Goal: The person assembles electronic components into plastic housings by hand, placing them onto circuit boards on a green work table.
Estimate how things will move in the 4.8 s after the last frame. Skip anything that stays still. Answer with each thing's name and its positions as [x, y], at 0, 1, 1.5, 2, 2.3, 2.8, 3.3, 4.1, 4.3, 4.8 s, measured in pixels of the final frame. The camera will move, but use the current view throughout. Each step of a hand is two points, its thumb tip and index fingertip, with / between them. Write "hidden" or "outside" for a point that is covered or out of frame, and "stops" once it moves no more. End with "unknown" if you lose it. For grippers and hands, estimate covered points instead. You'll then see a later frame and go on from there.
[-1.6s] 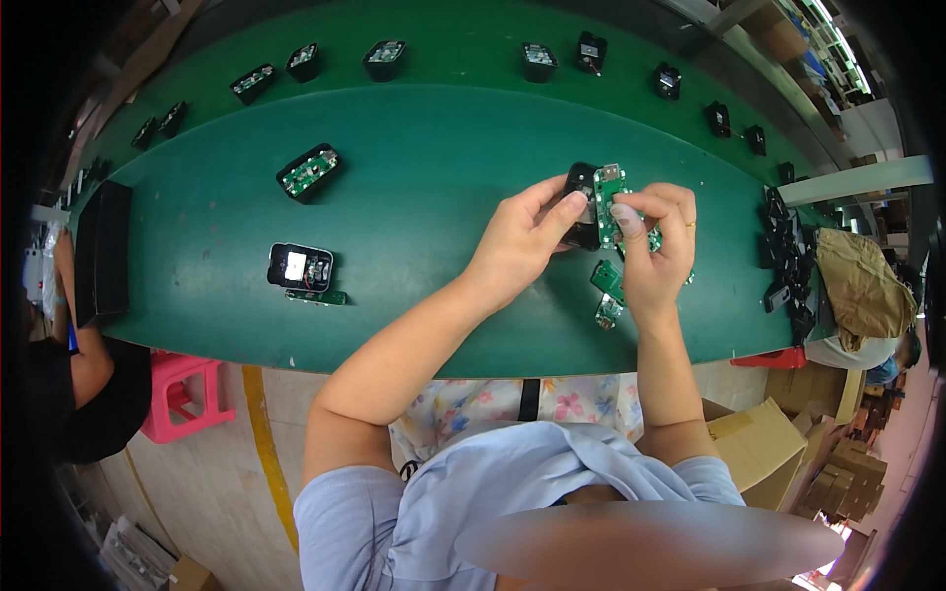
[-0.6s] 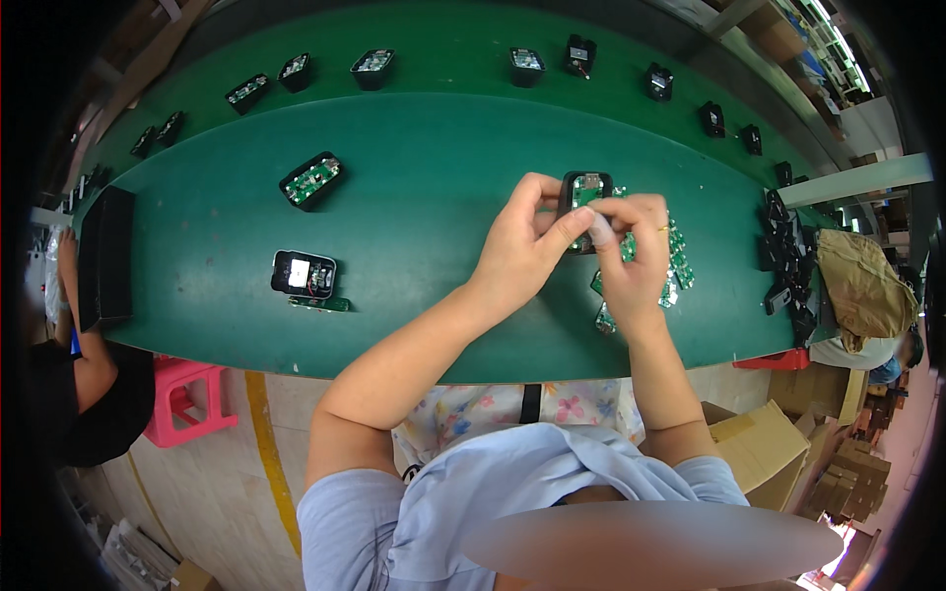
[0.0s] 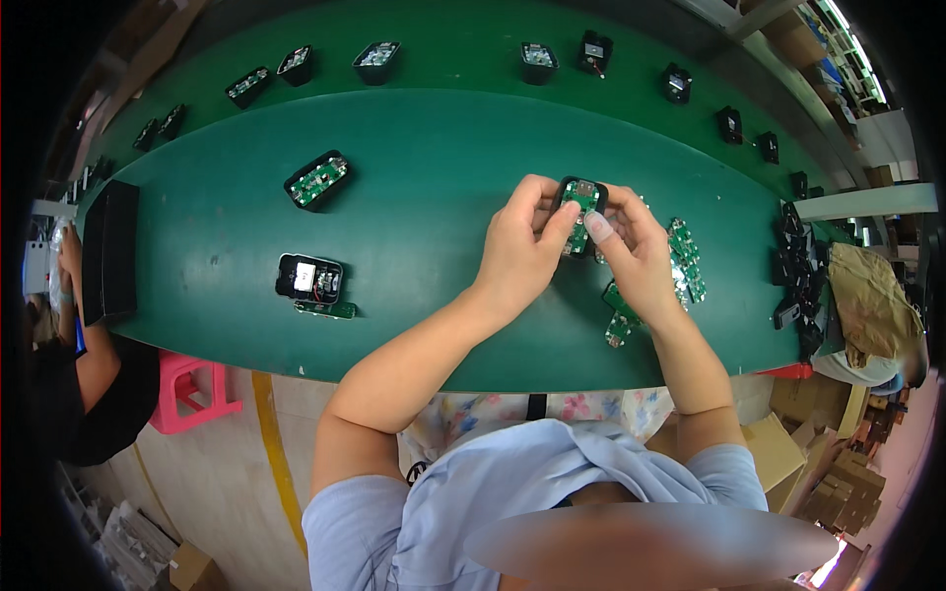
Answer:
black plastic housing: [579, 216] [615, 93] stops
green circuit board: [579, 214] [617, 86] stops
black plastic housing: [594, 53] [595, 56] [578, 207] [593, 236] [577, 208] [581, 219] [585, 233] [586, 248] [577, 253] [588, 245]
green circuit board: hidden hidden hidden hidden [650, 263] [647, 260] [633, 247] [603, 220] [599, 235] [606, 241]
left hand: [576, 204]/[570, 198] [584, 212]/[574, 177] [567, 202]/[551, 163] [575, 207]/[561, 177] [565, 199]/[548, 170] [563, 199]/[558, 189] [575, 213]/[567, 198] [593, 216]/[584, 199] [594, 223]/[587, 209] [594, 225]/[603, 214]
right hand: [592, 218]/[586, 189] [601, 37]/[611, 42] [608, 178]/[615, 157] [631, 220]/[642, 205] [634, 270]/[656, 251] [636, 260]/[649, 242] unknown

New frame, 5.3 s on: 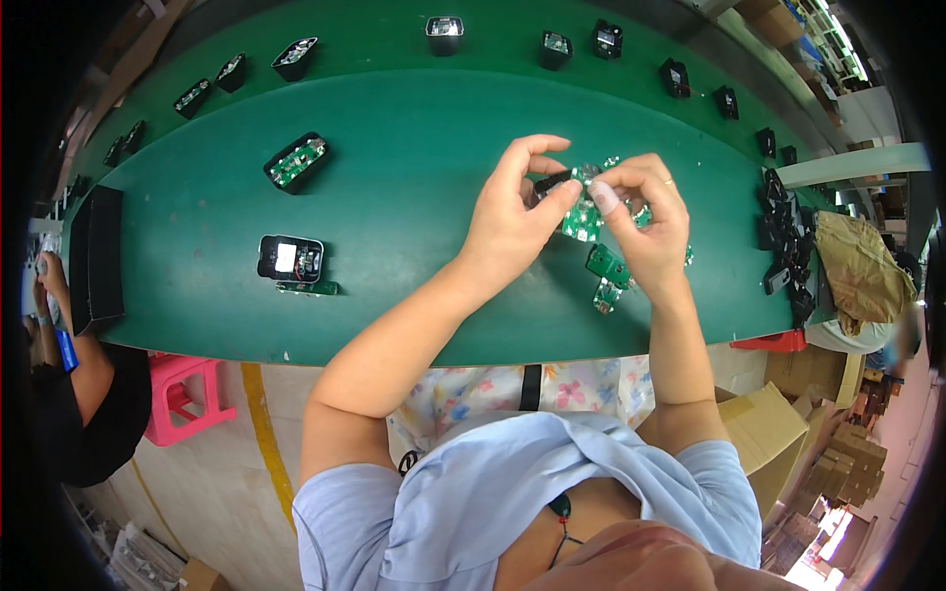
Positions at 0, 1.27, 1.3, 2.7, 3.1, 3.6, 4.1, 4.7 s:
black plastic housing: [551, 189] [550, 187] [549, 187] [553, 187] [563, 171] [567, 173] stops
green circuit board: [582, 207] [574, 191] [574, 191] [578, 189] [580, 171] [569, 214] [580, 186] [574, 170]
left hand: [574, 176]/[570, 163] [566, 179]/[564, 155] [566, 179]/[564, 156] [564, 182]/[563, 157] [562, 160]/[562, 135] [575, 178]/[569, 159] [570, 176]/[570, 152] [574, 175]/[566, 141]
right hand: [596, 191]/[604, 184] [599, 203]/[605, 190] [598, 203]/[605, 190] [586, 181]/[576, 177] [597, 178]/[597, 159] [588, 221]/[599, 187] [593, 193]/[594, 181] [589, 180]/[589, 166]

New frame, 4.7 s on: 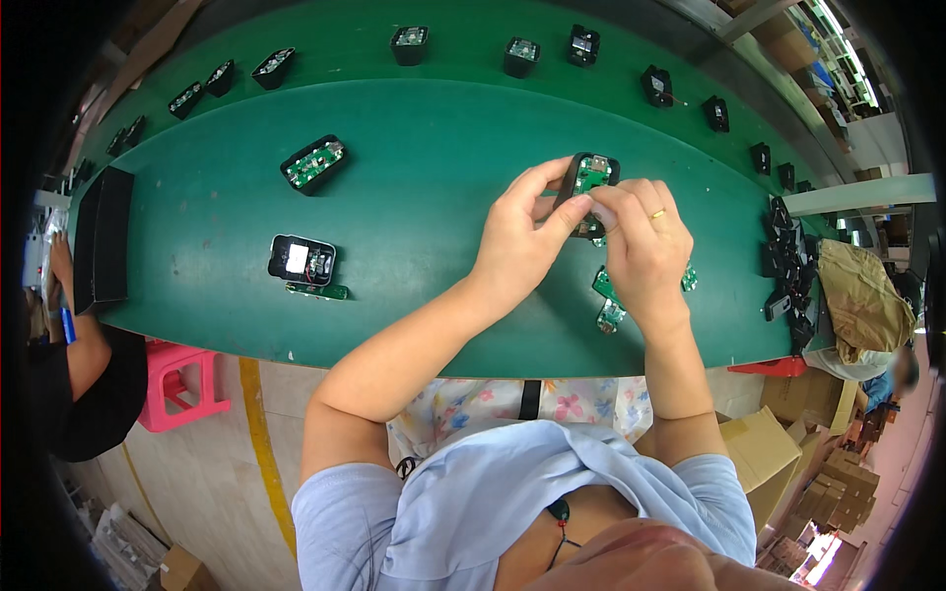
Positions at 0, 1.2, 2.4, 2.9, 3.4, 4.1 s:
black plastic housing: [588, 194] [595, 75] stops
green circuit board: [591, 192] [597, 68] stops
black plastic housing: [584, 46] [578, 51] [580, 201] [582, 197] [588, 211] [580, 224]
green circuit board: [606, 284] [606, 284] [606, 284] [661, 281] [649, 241] [616, 203]
left hand: [590, 196]/[584, 162] [567, 187]/[557, 158] [568, 194]/[559, 176] [574, 188]/[566, 189] [583, 202]/[579, 196] [581, 208]/[574, 201]
right hand: [604, 202]/[605, 188] [590, 38]/[602, 46] [610, 282]/[618, 254] [671, 258]/[672, 238] [671, 256]/[681, 225] [639, 226]/[661, 206]

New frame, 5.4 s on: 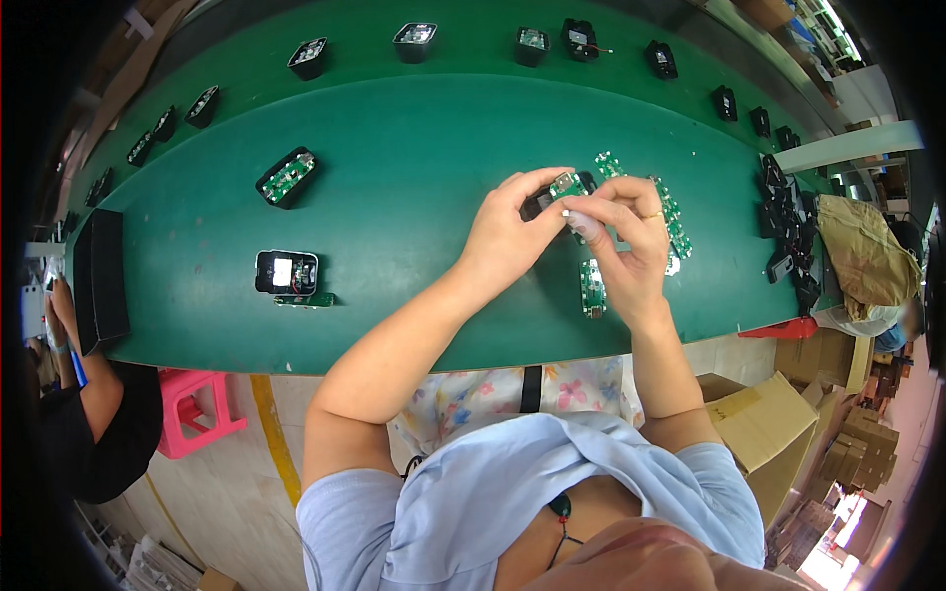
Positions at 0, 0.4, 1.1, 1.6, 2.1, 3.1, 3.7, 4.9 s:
black plastic housing: [559, 199] [555, 198] [547, 204] [541, 197] [543, 199] [541, 200] [532, 200] [560, 193]
green circuit board: [573, 199] [582, 209] [586, 221] [575, 214] [571, 215] [571, 221] [562, 214] [569, 234]
left hand: [570, 198]/[567, 169] [571, 194]/[579, 174] [583, 199]/[580, 189] [573, 192]/[571, 171] [572, 195]/[571, 174] [574, 194]/[574, 177] [561, 189]/[562, 173] [574, 202]/[577, 185]
right hand: [580, 216]/[584, 187] [597, 203]/[607, 195] [600, 210]/[607, 199] [610, 217]/[610, 203] [615, 224]/[604, 212] [612, 224]/[605, 212] [596, 220]/[594, 188] [600, 237]/[600, 216]

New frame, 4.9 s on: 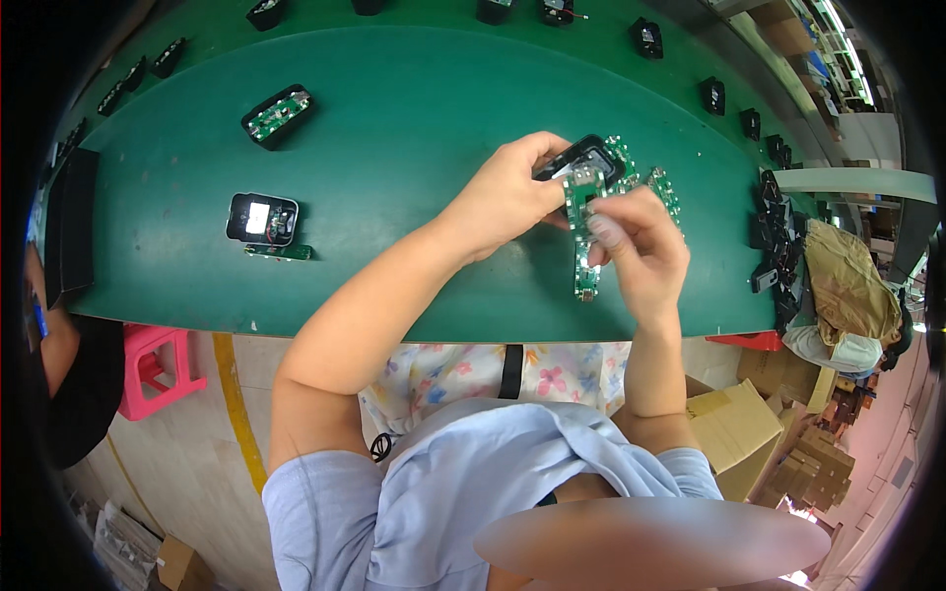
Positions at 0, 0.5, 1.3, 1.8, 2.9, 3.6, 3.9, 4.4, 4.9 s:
black plastic housing: [578, 164] [596, 172] [586, 161] [594, 39] [592, 22] stops
green circuit board: [585, 207] [612, 163] [588, 159] [594, 30] [596, 14] stops
black plastic housing: [557, 10] [557, 10] [557, 10] [557, 10] [572, 173] [550, 150] [551, 149] [560, 160] [559, 163]
green circuit board: hidden hidden hidden [603, 186] hidden [604, 185] [621, 173] [602, 159] [587, 161]
left hand: [584, 178]/[587, 163] [589, 159]/[590, 150] [578, 163]/[573, 143] [563, 144]/[545, 113] [568, 156]/[565, 148] [543, 146]/[546, 122] [544, 141]/[535, 133] [552, 150]/[548, 140] [574, 150]/[562, 139]
right hand: [606, 217]/[610, 196] [616, 175]/[623, 168] [594, 159]/[596, 132] [594, 16]/[606, 26] [598, 195]/[610, 183] [614, 192]/[617, 165] [632, 191]/[631, 168] [623, 182]/[633, 159] [605, 176]/[616, 152]

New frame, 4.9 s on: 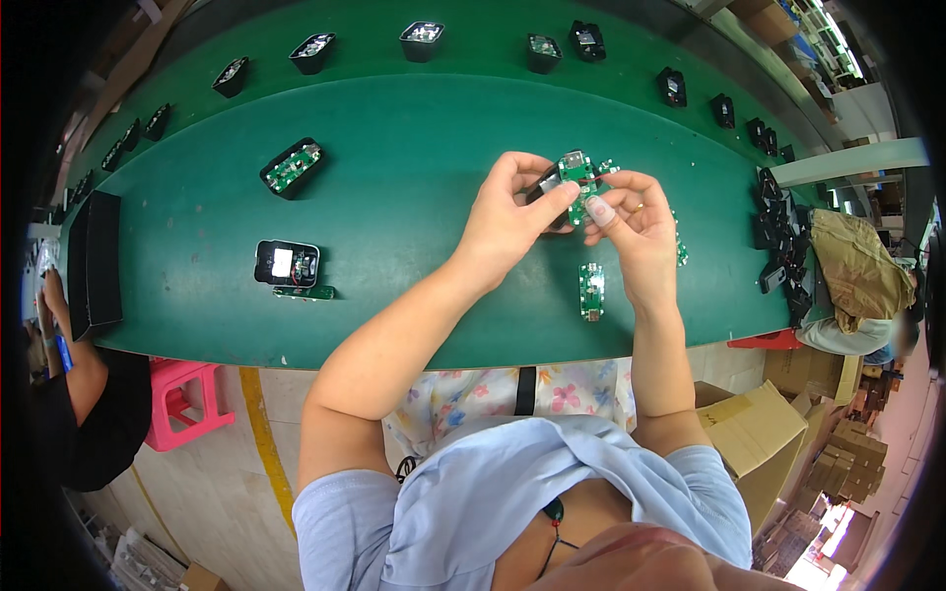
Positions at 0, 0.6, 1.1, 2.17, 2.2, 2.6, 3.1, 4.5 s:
black plastic housing: [553, 194] [553, 186] [549, 193] [557, 186] [557, 186] [559, 179] [565, 171] [551, 166]
left hand: [565, 179]/[555, 169] [566, 185]/[577, 168] [574, 190]/[573, 176] [562, 184]/[565, 149] [563, 183]/[564, 148] [563, 183]/[563, 148] [569, 190]/[556, 140] [571, 187]/[549, 135]
right hand: [598, 200]/[606, 175] [601, 196]/[610, 190] [590, 199]/[596, 189] [592, 204]/[602, 198] [591, 204]/[601, 198] [583, 201]/[595, 196] [591, 191]/[604, 187] [604, 184]/[604, 157]

